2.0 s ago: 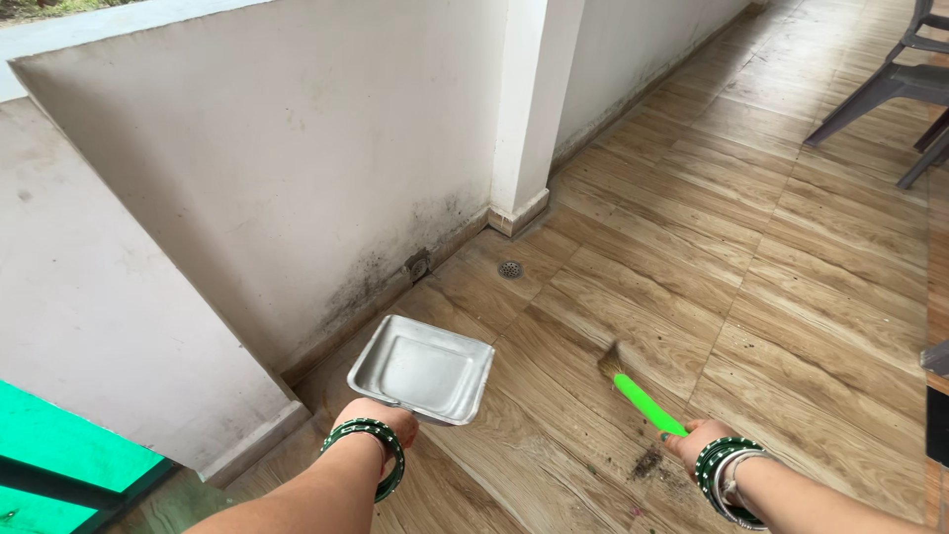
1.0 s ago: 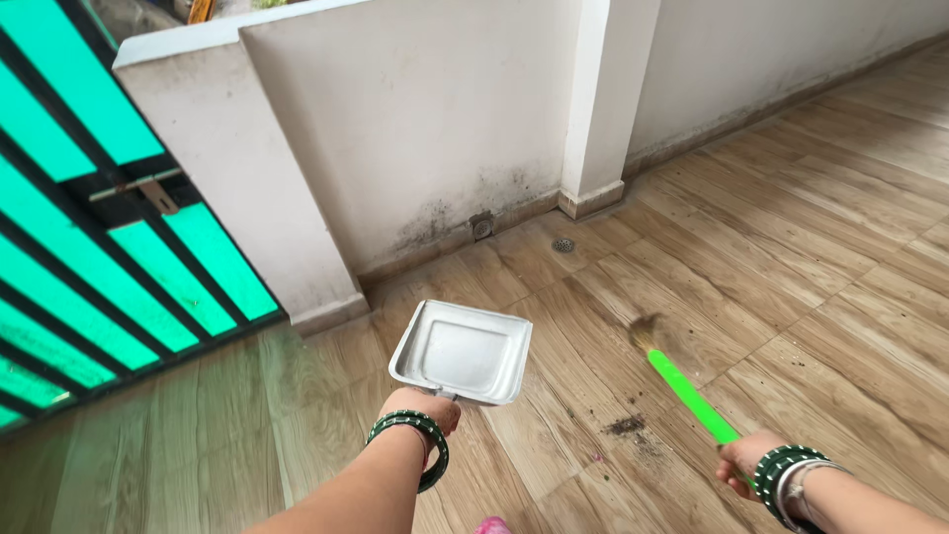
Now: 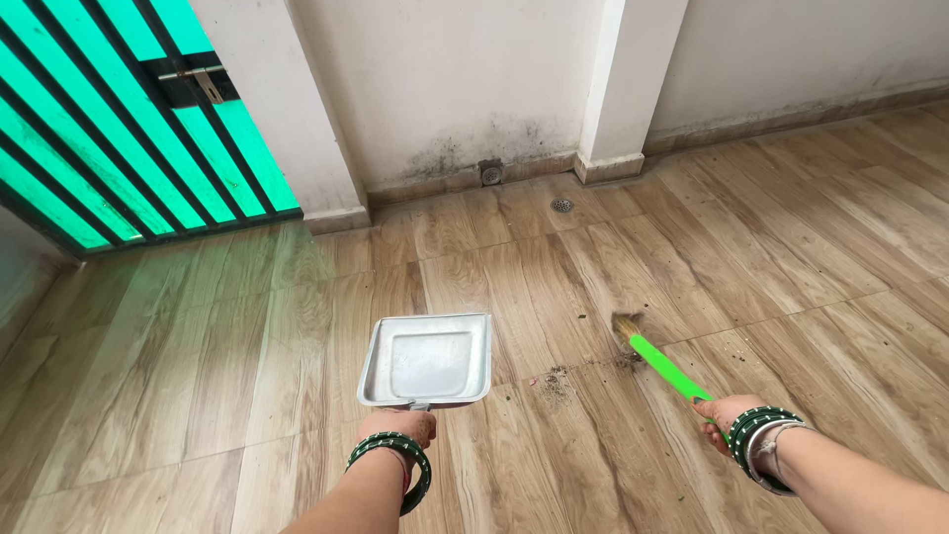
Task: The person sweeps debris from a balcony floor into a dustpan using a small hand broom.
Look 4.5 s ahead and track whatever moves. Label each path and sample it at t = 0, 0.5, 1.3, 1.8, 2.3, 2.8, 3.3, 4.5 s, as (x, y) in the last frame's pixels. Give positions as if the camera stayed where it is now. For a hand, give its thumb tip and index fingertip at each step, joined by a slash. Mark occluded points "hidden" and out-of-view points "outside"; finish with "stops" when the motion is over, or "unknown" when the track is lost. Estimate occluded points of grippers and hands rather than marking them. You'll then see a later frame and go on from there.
silver metal dustpan: (429, 362) (464, 352) (548, 376) (546, 423) (596, 418) (633, 473) (720, 467) (805, 384)
hand broom with green handle: (657, 360) (539, 413) (706, 327) (636, 457) (713, 394) (731, 443) outside (897, 395)
left hand: (428, 432)/(427, 434) (468, 436)/(466, 437) (577, 445)/(565, 445) (575, 501)/(565, 501) (622, 494)/(610, 494) outside outside (832, 464)/(820, 466)
right hand: (695, 404)/(701, 417) (630, 459)/(622, 442) (741, 364)/(738, 363) (730, 471)/(711, 454) (799, 446)/(778, 425) (818, 468)/(796, 451) outside/(885, 514) outside

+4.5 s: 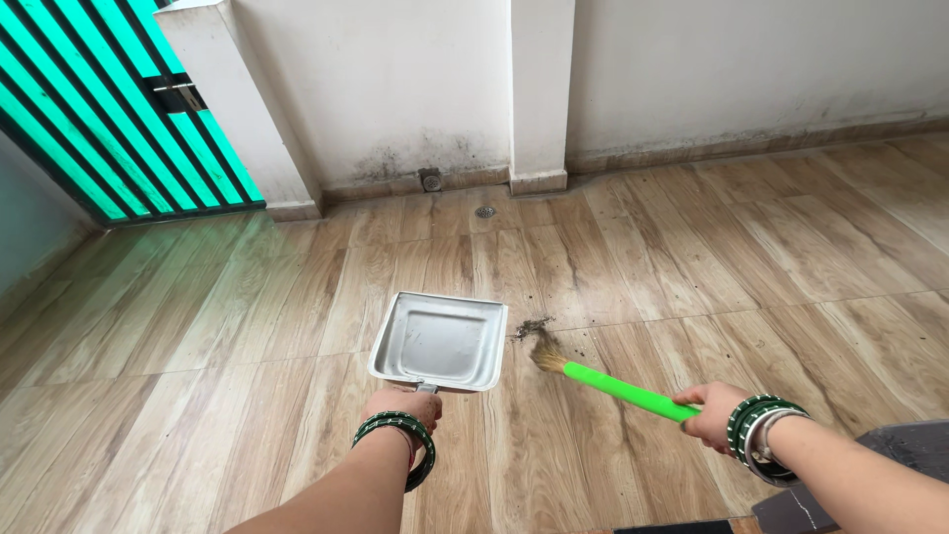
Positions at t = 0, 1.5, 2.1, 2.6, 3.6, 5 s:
silver metal dustpan: (440, 343) (334, 210) (386, 172) (367, 130) (474, 78) (561, 86)
hand broom with green handle: (605, 383) (496, 297) (465, 237) (544, 256) (578, 186) (592, 154)
left hand: (435, 411)/(432, 414) (319, 251)/(318, 256) (378, 207)/(376, 211) (349, 158)/(350, 165) (457, 97)/(455, 99) (534, 95)/(531, 93)
right hand: (684, 429)/(673, 403) (532, 326)/(532, 326) (500, 268)/(503, 266) (539, 281)/(542, 285) (568, 209)/(586, 215) (614, 167)/(619, 169)

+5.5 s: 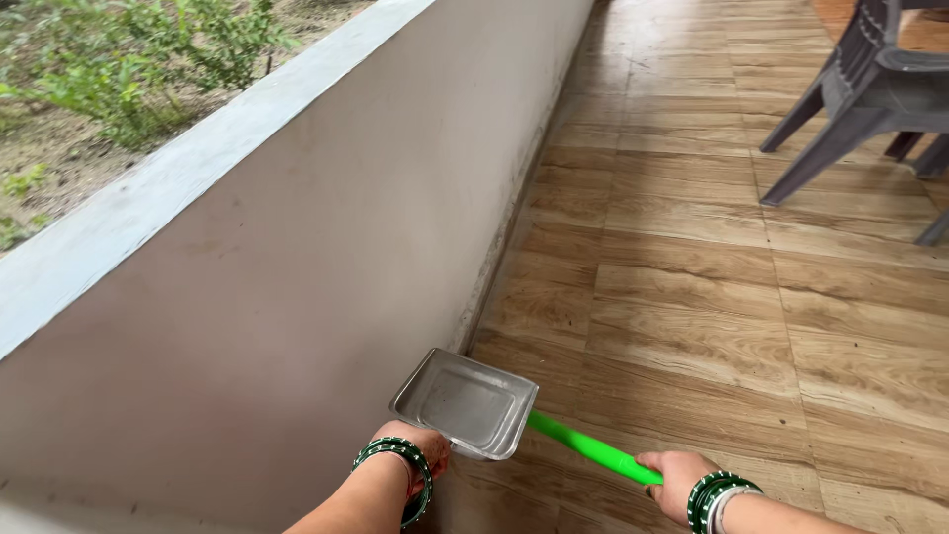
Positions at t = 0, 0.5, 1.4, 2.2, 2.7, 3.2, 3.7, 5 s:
silver metal dustpan: (464, 403) (525, 414) (560, 470) (637, 441) (680, 522) outside outside outside
hand broom with green handle: (574, 441) (661, 451) outside outside outside outside outside outside
left hand: (438, 455)/(433, 461) (494, 454)/(488, 458) (497, 464)/(491, 464) (573, 441)/(567, 439) (591, 521)/(584, 515) outside outside outside
right hand: (648, 486)/(640, 459) outside outside outside outside outside outside outside

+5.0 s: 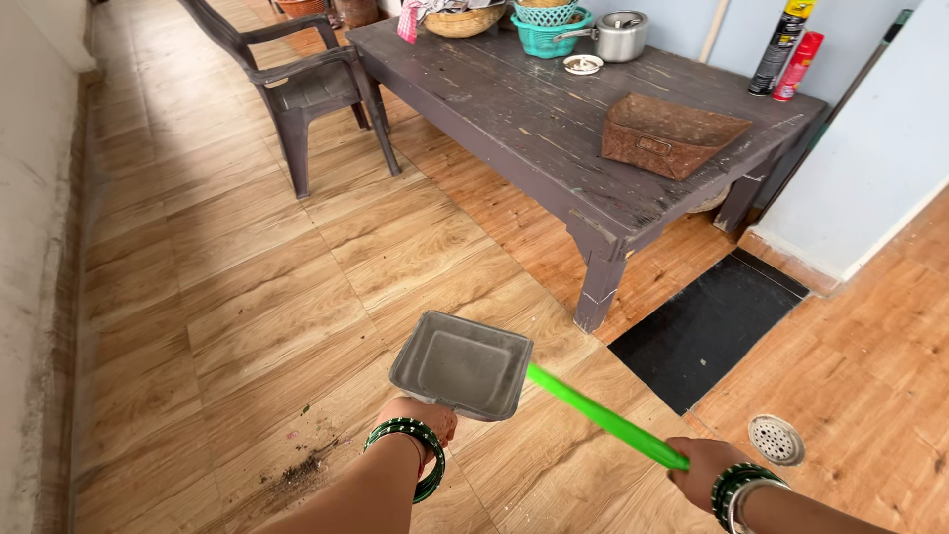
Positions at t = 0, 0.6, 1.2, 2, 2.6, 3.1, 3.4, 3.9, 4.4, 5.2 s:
silver metal dustpan: (463, 368) (413, 324) (391, 242) (367, 187) (331, 138) (278, 126) (266, 114) (242, 92) (273, 46) (288, 44)
hand broom with green handle: (578, 402) (513, 366) (507, 282) (495, 229) (473, 174) (372, 178) (412, 158) (378, 150) (381, 128) (377, 118)
left hand: (442, 431)/(439, 439) (404, 368)/(402, 378) (381, 282)/(379, 285) (372, 215)/(371, 222) (327, 162)/(328, 167) (276, 149)/(277, 154) (259, 137)/(261, 142) (235, 113)/(228, 121) (235, 77)/(236, 85) (277, 70)/(266, 77)
right hand: (669, 473)/(668, 466) (591, 382)/(591, 376) (551, 294)/(556, 295) (532, 232)/(537, 234) (482, 179)/(487, 183) (424, 179)/(423, 181) (421, 172)/(430, 177) (400, 162)/(405, 166) (387, 134)/(386, 135) (395, 125)/(397, 129)

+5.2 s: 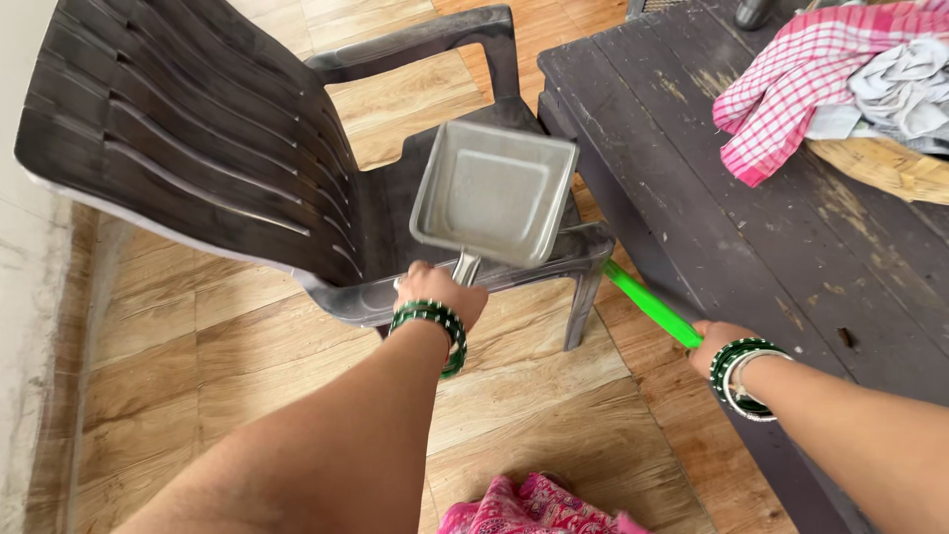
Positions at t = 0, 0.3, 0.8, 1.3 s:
silver metal dustpan: (494, 197) (499, 204) (502, 225) (376, 445)
hand broom with green handle: (639, 295) (638, 301) (649, 349) (559, 379)
left hand: (476, 294)/(442, 284) (468, 296)/(442, 285) (462, 321)/(447, 323) outside
right hand: (694, 352)/(686, 339) (718, 351)/(708, 341) (736, 420)/(724, 407) (627, 443)/(626, 440)

